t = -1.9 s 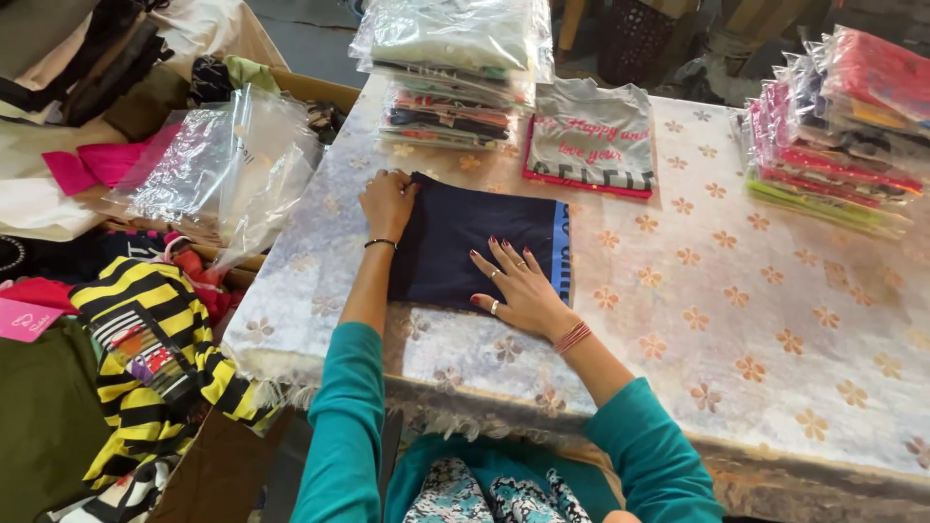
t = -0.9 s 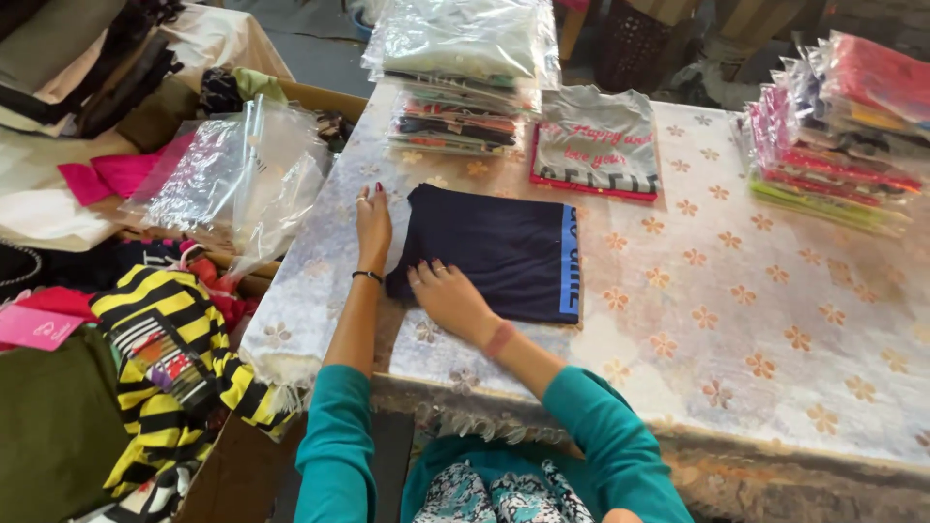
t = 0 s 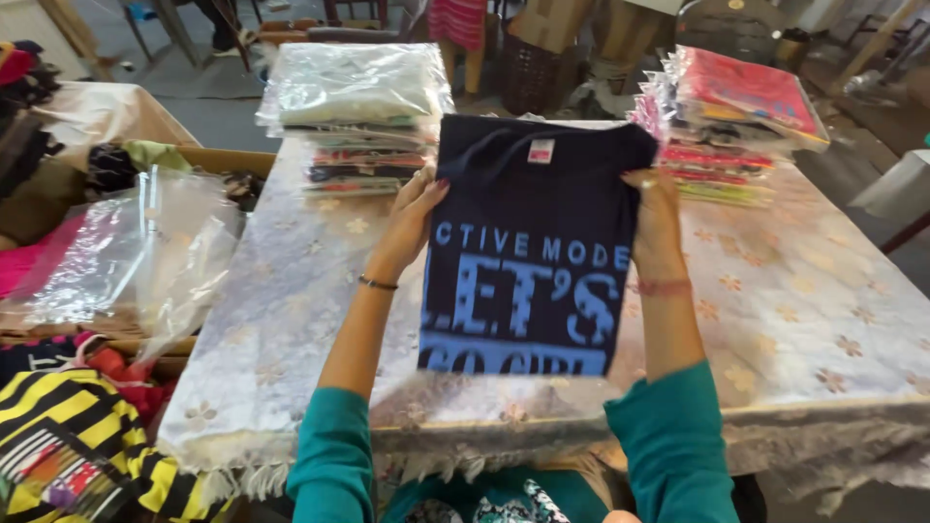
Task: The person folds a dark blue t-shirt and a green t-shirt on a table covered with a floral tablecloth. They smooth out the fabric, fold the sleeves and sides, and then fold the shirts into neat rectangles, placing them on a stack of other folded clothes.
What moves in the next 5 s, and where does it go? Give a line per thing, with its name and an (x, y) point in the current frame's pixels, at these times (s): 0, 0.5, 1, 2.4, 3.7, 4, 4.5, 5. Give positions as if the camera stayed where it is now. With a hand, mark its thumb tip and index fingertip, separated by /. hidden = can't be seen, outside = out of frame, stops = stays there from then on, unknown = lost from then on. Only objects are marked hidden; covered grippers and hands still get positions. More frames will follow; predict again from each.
dark blue printed t-shirt: (529, 250) (525, 266) (532, 262) (503, 148) (495, 140) stops
left hand: (442, 185)/(448, 188) (473, 251)/(464, 221) (487, 246)/(493, 204) (461, 173)/(469, 154) (436, 235)/(411, 207) (212, 300)/(208, 285) outside (237, 274)/(224, 264)
right hand: (631, 175)/(627, 174) (577, 257)/(596, 226) (580, 264)/(583, 215) (549, 179)/(556, 156) (515, 205)/(526, 188) (522, 226)/(529, 208) (521, 227)/(528, 210) (527, 229)/(535, 208)

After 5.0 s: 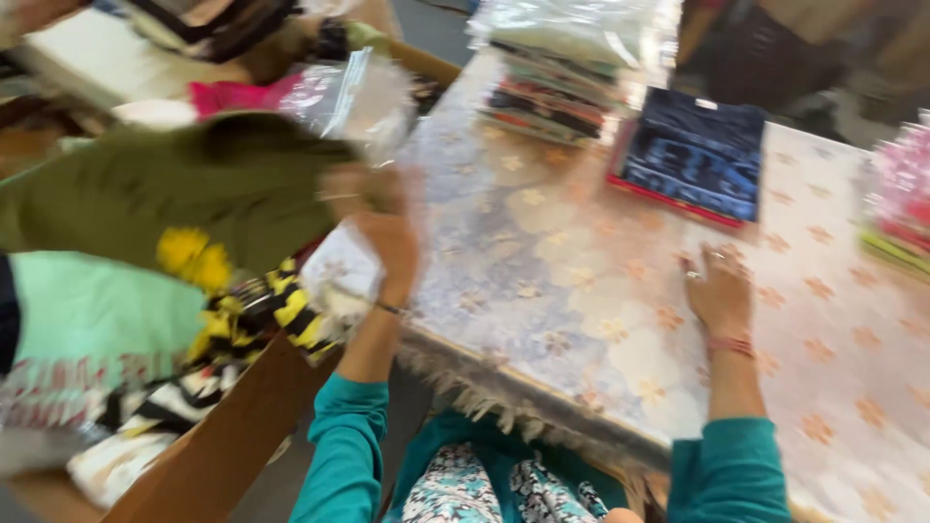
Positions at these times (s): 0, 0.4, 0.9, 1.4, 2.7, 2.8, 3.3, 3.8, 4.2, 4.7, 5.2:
olive green t-shirt with yellow flower: (182, 196) (708, 231) (655, 224) (705, 276) (644, 264) (647, 259) (683, 335) (675, 290) (865, 128) (666, 290) (622, 290)
left hand: (383, 192)/(376, 178) (720, 386)/(733, 370) (524, 121)/(505, 132) (674, 199)/(698, 179) (610, 305)/(618, 265) (599, 321)/(622, 288) (557, 227)/(587, 204) (591, 171)/(593, 156) (571, 37)/(588, 25) (442, 238)/(456, 238) (502, 167)/(502, 137)
right hand: (685, 261)/(708, 241) (715, 268)/(722, 241) (800, 267)/(795, 231) (734, 200)/(754, 200) (684, 294)/(694, 277) (636, 340)/(650, 308) (816, 469)/(845, 429) outside outside (855, 487)/(833, 460) (817, 300)/(827, 300)

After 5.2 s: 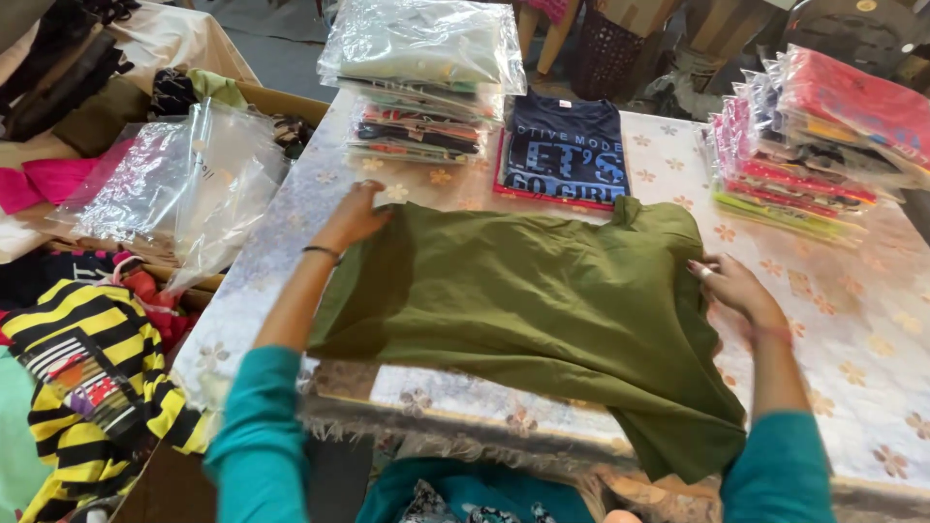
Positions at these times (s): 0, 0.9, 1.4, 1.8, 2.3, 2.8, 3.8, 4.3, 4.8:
olive green t-shirt with yellow flower: (530, 305) (517, 307) (516, 298) (517, 301) (514, 308) (525, 276) (538, 311) (539, 309) (519, 277)
left hand: (389, 216)/(381, 187) (388, 218)/(375, 224) (383, 182)/(369, 189) (397, 196)/(401, 162) (391, 189)/(386, 194) (381, 149)/(378, 156) (392, 288)/(385, 259) (393, 278)/(398, 251) (356, 152)/(353, 149)
right hand: (690, 267)/(698, 264) (690, 205)/(695, 207) (681, 217)/(689, 226) (664, 223)/(687, 226) (673, 216)/(675, 223) (720, 190)/(721, 176) (718, 316)/(715, 310) (772, 279)/(772, 277) (748, 199)/(748, 193)

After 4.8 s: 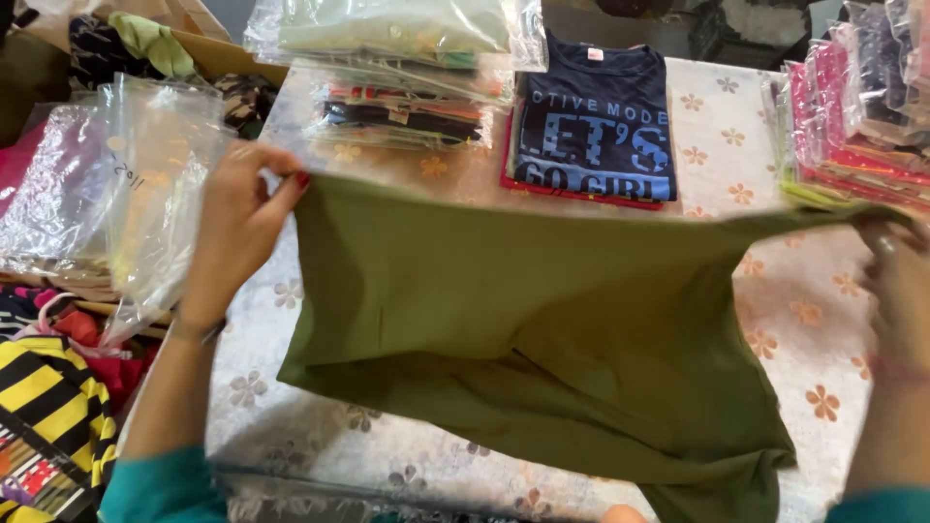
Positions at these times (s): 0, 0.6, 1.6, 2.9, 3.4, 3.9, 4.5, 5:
olive green t-shirt with yellow flower: (530, 320) (525, 267) (536, 278) (537, 320) (542, 341) (539, 349) (513, 320) (505, 298)
left hand: (296, 179)/(291, 174) (458, 225)/(448, 184) (328, 342)/(292, 332) (295, 344)/(284, 341) (278, 397)/(262, 372) (290, 342)/(265, 324) (363, 186)/(364, 175) (333, 129)/(328, 129)
right hand: (852, 206)/(853, 194) (629, 202)/(653, 162) (734, 430)/(758, 443) (748, 519)/(769, 477) outside/(779, 488) (794, 493)/(822, 476) (648, 179)/(698, 170) (736, 150)/(739, 142)

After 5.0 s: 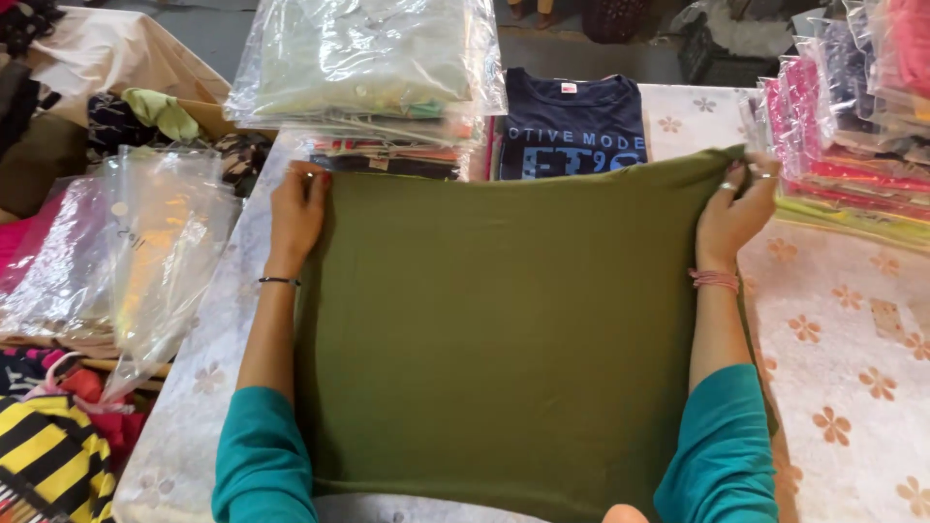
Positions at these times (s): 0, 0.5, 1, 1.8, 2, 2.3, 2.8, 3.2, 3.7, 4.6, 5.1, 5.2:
olive green t-shirt with yellow flower: (509, 334) (504, 347) (511, 348) (511, 342) (510, 340) (510, 337) (522, 355) (510, 347) (502, 336) (491, 386) (492, 385) (496, 365)
left hand: (327, 177)/(323, 177) (345, 209)/(334, 211) (337, 189)/(330, 186) (343, 192)/(335, 189) (343, 188)/(335, 187) (341, 190)/(331, 189) (513, 261)/(495, 221) (483, 247)/(471, 206) (427, 242)/(417, 206) (372, 509)/(392, 481) (232, 480)/(255, 460) (234, 436)/(253, 423)
right hand: (736, 170)/(738, 162) (674, 185)/(678, 186) (705, 180)/(707, 167) (703, 161)/(709, 147) (704, 160)/(709, 149) (707, 178)/(688, 163) (595, 190)/(608, 155) (611, 195)/(640, 143) (657, 313)/(667, 268) outside outside (783, 490)/(757, 459)

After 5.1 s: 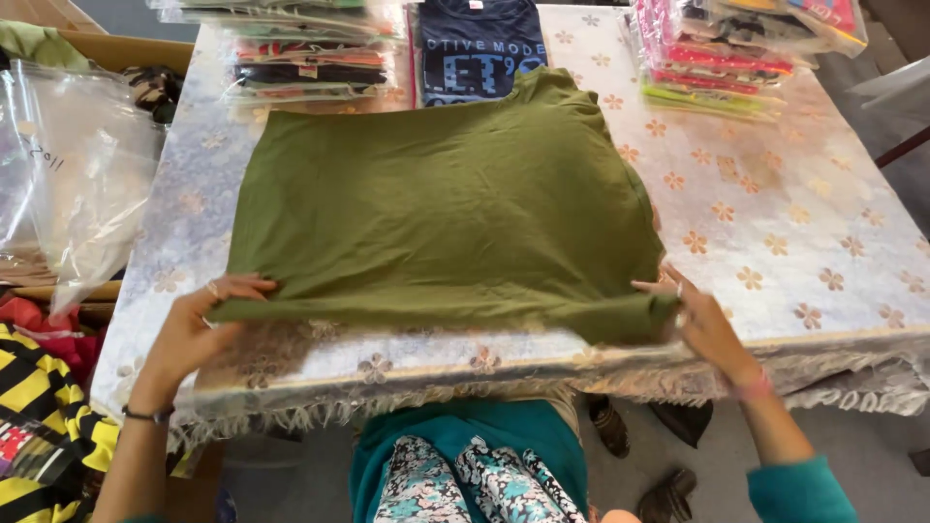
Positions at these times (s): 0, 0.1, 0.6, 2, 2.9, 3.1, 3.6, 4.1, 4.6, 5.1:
olive green t-shirt with yellow flower: (453, 218) (454, 203) (451, 200) (454, 209) (437, 203) (439, 202) (434, 190) (442, 197) (443, 197) (452, 197)
left hand: (240, 322)/(260, 301) (234, 289)/(250, 276) (248, 241)/(249, 241) (242, 270)/(231, 259) (268, 214)/(263, 210) (259, 205)/(250, 196) (246, 199)/(240, 181) (387, 279)/(374, 229) (255, 272)/(273, 236) (463, 197)/(460, 156)
right hand: (669, 314)/(647, 286) (662, 256)/(645, 244) (645, 246)/(649, 230) (632, 269)/(648, 245) (588, 184)/(598, 178) (592, 191)/(602, 179) (602, 180)/(611, 162) (582, 274)/(588, 226) (621, 265)/(603, 241) (541, 174)/(550, 136)

